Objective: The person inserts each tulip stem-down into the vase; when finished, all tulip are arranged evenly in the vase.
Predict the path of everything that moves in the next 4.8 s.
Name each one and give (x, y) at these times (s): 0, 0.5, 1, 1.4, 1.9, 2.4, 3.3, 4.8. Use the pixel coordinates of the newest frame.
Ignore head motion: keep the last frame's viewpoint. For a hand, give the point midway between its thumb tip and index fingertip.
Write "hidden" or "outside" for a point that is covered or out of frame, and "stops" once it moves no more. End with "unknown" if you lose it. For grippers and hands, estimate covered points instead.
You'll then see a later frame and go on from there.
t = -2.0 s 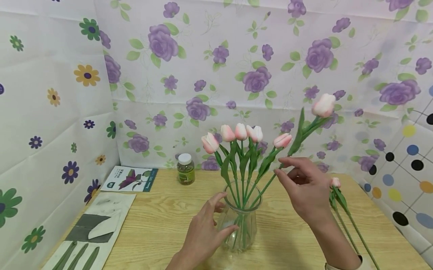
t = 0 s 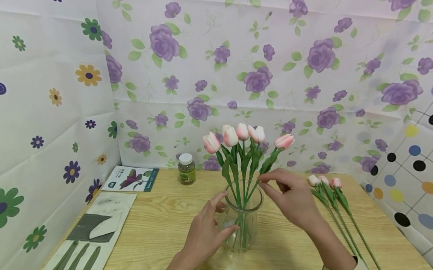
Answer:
pale pink tulip: (334, 215) (334, 215) (334, 215) (334, 215) (334, 215) (335, 216) (324, 217) (321, 191)
right hand: (256, 181) (294, 174) (315, 188) (321, 196) (325, 203) (322, 209) (312, 212) (311, 183)

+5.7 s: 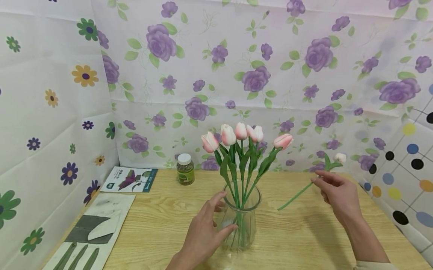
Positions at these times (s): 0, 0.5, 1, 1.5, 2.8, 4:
pale pink tulip: (315, 180) (310, 172) (303, 166) (300, 164) (261, 174) (249, 186)
right hand: (307, 174) (304, 167) (298, 159) (296, 157) (255, 177) (248, 187)

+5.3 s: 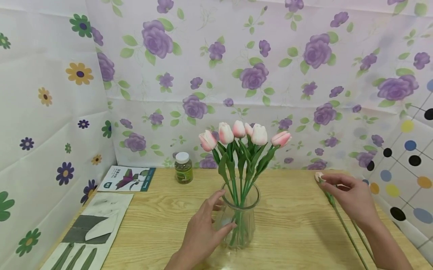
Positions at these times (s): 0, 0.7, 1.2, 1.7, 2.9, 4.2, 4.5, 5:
pale pink tulip: (338, 214) (338, 214) (338, 214) (337, 214) (325, 213) (320, 194) (320, 188) (315, 178)
right hand: (315, 179) (324, 189) (328, 200) (326, 207) (314, 204) (311, 183) (311, 178) (307, 170)

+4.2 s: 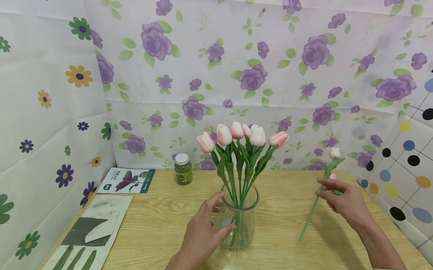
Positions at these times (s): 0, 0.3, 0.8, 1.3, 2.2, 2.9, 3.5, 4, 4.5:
pale pink tulip: (319, 194) (319, 189) (314, 178) (311, 171) (298, 164) (292, 162) (279, 167) (263, 171) (251, 180)
right hand: (310, 184) (310, 178) (307, 170) (304, 165) (293, 157) (285, 158) (270, 165) (254, 174) (243, 181)

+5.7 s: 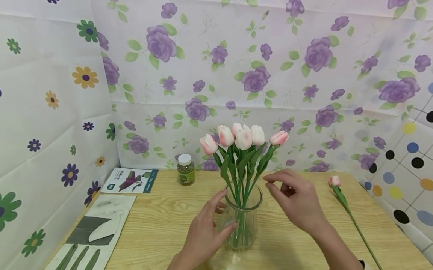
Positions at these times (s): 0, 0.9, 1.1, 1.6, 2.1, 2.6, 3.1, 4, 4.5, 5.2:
pink tulip: (351, 215) (351, 215) (351, 215) (351, 215) (351, 215) (352, 215) (351, 215) (346, 217) (343, 214) (337, 205)
right hand: (262, 181) (312, 177) (317, 178) (331, 187) (343, 200) (342, 211) (340, 214) (335, 214) (332, 205) (327, 194)

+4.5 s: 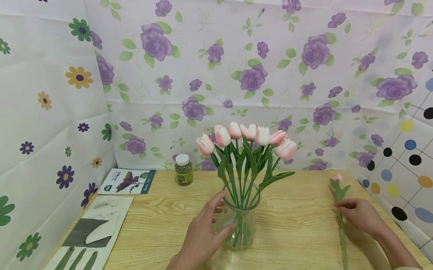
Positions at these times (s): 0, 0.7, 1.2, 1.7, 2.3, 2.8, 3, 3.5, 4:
pink tulip: (340, 214) (335, 205) (329, 191) (326, 180) (320, 168) (311, 163) (304, 163) (288, 167) (267, 174)
right hand: (330, 203) (325, 192) (321, 180) (318, 172) (314, 161) (307, 155) (302, 156) (282, 163) (256, 174)

